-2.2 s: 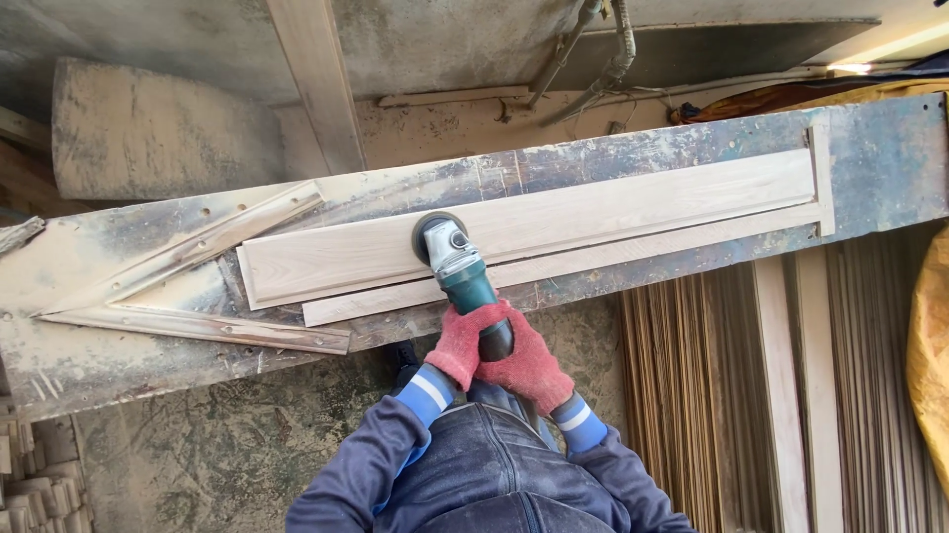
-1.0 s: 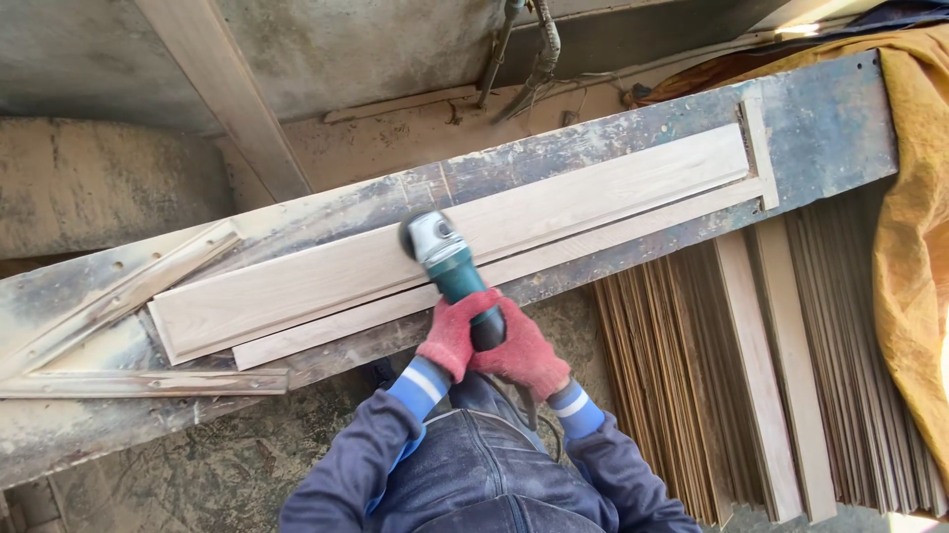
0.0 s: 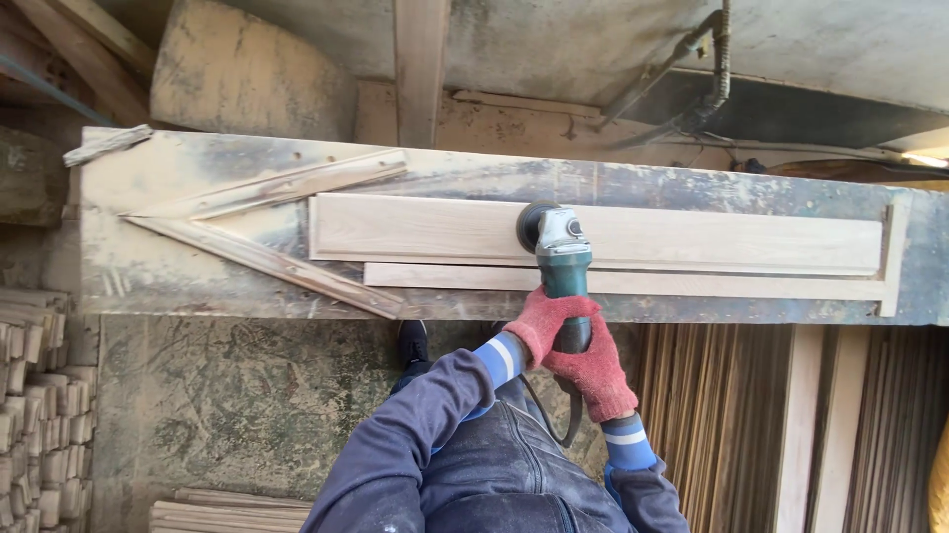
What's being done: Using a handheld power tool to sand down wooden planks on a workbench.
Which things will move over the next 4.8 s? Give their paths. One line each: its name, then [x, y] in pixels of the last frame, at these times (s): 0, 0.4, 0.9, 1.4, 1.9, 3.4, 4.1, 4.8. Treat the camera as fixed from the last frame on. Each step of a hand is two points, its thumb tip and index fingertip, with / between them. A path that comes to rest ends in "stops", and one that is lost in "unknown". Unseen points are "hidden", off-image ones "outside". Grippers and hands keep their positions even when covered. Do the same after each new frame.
teal angle grinder with sanding disc: [562, 271] [475, 275] [524, 283] [531, 286] [540, 279] [389, 247] [551, 248] [686, 262]
left hand: [604, 306]/[583, 290] [517, 303]/[498, 289] [561, 319]/[541, 303] [575, 319]/[552, 303] [579, 309]/[558, 296] [434, 265]/[421, 258] [584, 277]/[567, 266] [715, 296]/[688, 282]
right hand: [535, 345]/[567, 323] [455, 353]/[490, 311] [497, 361]/[533, 321] [508, 367]/[540, 325] [524, 362]/[552, 315] [386, 331]/[419, 271] [543, 331]/[570, 283] [648, 332]/[675, 313]

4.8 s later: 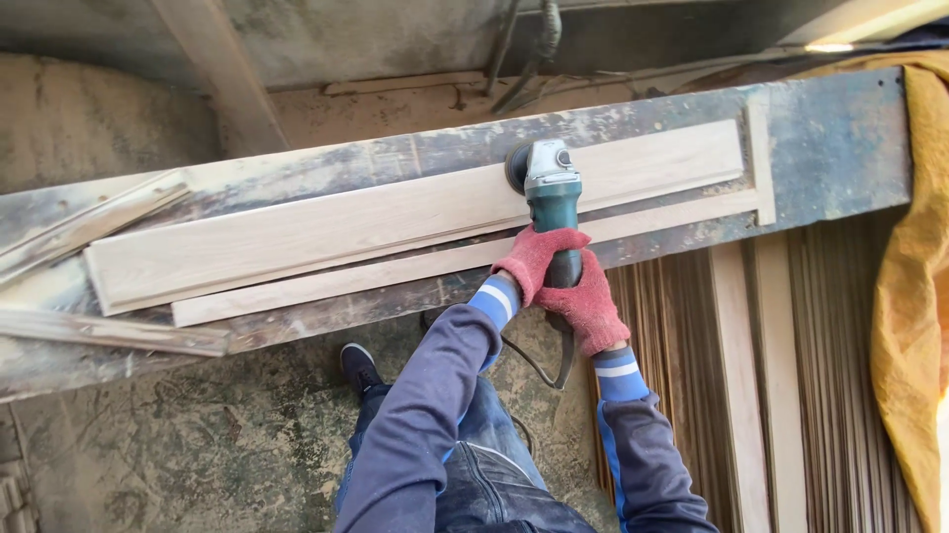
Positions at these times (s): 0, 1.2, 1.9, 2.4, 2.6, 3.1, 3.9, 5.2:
teal angle grinder with sanding disc: [552, 207] [183, 260] [227, 246] [198, 251] [217, 251] [214, 249] [260, 243] [557, 222]
left hand: [583, 237]/[564, 228] [245, 258]/[249, 252] [272, 256]/[278, 248] [252, 255]/[256, 252] [266, 260]/[270, 253] [262, 262]/[264, 254] [309, 257]/[309, 248] [589, 254]/[569, 239]
right hand: [525, 290]/[557, 263] [178, 359]/[216, 282] [233, 344]/[265, 277] [204, 348]/[236, 281] [217, 350]/[249, 285] [215, 350]/[250, 280] [267, 337]/[306, 263] [522, 300]/[555, 277]

